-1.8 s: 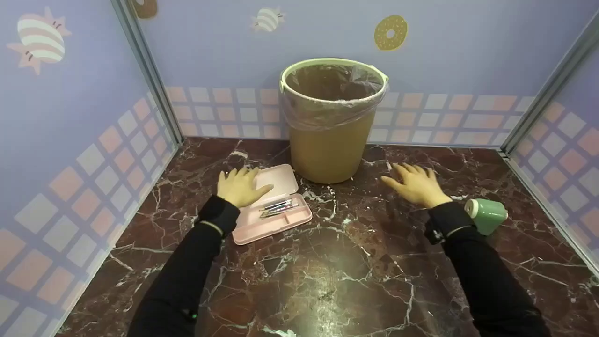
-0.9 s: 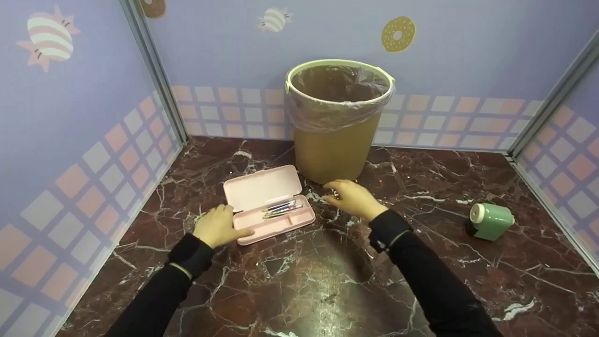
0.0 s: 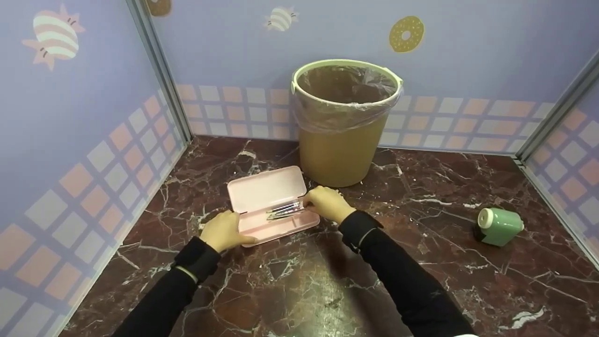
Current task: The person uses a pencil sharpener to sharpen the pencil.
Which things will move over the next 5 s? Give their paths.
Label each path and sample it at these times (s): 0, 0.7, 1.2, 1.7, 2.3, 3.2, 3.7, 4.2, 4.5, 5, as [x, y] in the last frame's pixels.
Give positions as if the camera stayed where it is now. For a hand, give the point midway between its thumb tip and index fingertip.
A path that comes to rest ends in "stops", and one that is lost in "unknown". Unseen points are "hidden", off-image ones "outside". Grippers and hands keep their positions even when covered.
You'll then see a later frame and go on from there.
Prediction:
yellow wooden pencil: hidden hidden hidden [281, 207] [282, 207] [294, 202] [321, 190] [344, 186] [350, 188] [358, 189]
left hand: [245, 230] [244, 230] [244, 231] [243, 231] [244, 231] [245, 231] [245, 231] [245, 229] [269, 216] [333, 193]
right hand: [302, 205] [300, 205] [301, 205] [304, 202] [302, 203] [308, 202] [328, 199] [344, 200] [348, 203] [355, 206]

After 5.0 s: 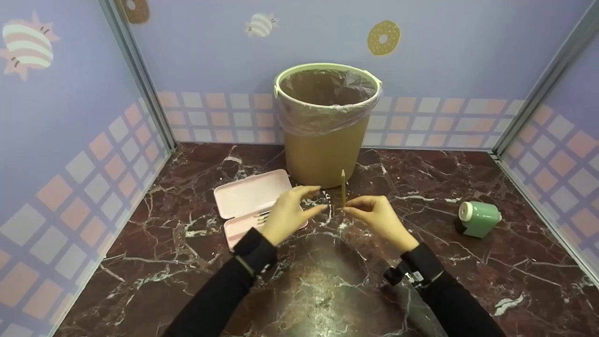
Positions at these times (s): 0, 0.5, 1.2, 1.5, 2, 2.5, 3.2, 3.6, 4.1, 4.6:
yellow wooden pencil: [343, 189] [342, 192] [342, 194] [342, 196] [342, 203] [346, 208] [340, 210] [337, 214] [339, 216] [338, 219]
left hand: [319, 194] [338, 196] [339, 198] [335, 200] [323, 205] [332, 208] [326, 210] [323, 211] [322, 213] [316, 216]
right hand: [341, 205] [340, 208] [339, 210] [344, 208] [351, 201] [347, 208] [352, 208] [355, 210] [356, 212] [407, 206]

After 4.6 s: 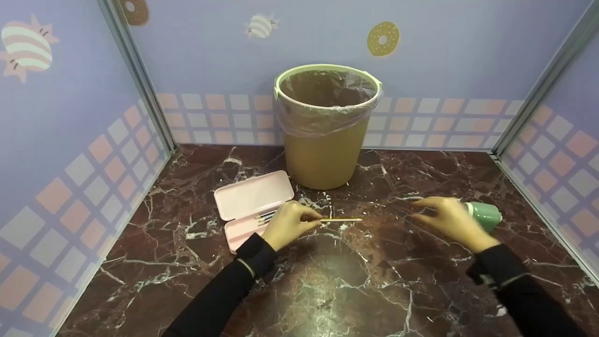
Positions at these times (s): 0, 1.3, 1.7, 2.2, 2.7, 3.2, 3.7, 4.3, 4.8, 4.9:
yellow wooden pencil: [339, 220] [332, 222] [331, 224] [331, 225] [331, 226] [330, 227] [329, 231] stops
green hand-crank pencil sharpener: [483, 217] [478, 219] [476, 220] [424, 219] [381, 226] [368, 231] [361, 236] stops
left hand: [317, 217] [312, 220] [311, 221] [311, 222] [311, 224] [310, 225] stops
right hand: [408, 207] [483, 213] [479, 214] [428, 214] [384, 220] [372, 226] [364, 229] [359, 229] stops

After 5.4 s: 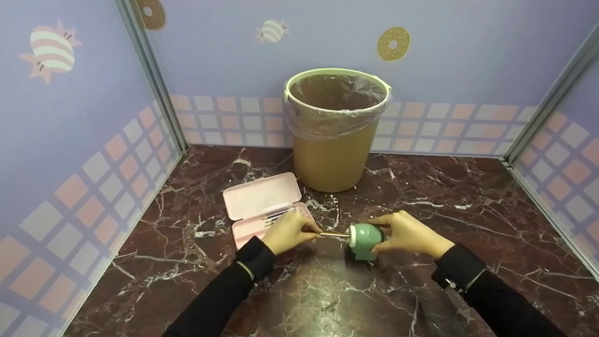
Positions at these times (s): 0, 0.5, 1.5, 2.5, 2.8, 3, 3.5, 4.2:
left hand: [316, 232] [318, 232] [324, 233] [328, 232] [328, 232] [327, 231] [346, 230] [348, 242]
right hand: [366, 234] [365, 233] [365, 233] [365, 233] [365, 233] [365, 233] [363, 233] [350, 235]

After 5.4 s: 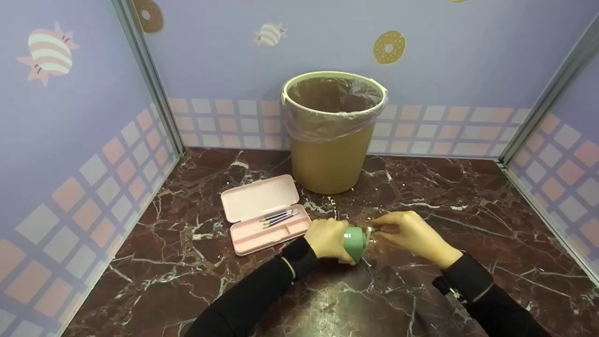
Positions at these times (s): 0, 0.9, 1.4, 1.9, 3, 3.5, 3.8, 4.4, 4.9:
right hand: [371, 227] [368, 224] [367, 223] [366, 225] [368, 250] [368, 256] stops

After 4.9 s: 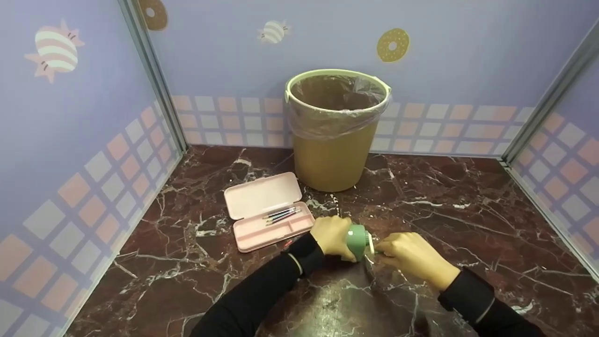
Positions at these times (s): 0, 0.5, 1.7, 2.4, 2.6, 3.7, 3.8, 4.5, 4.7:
right hand: [373, 254] [372, 249] [374, 237] [375, 228] [374, 226] [369, 228] [369, 230] [374, 243] [373, 244]

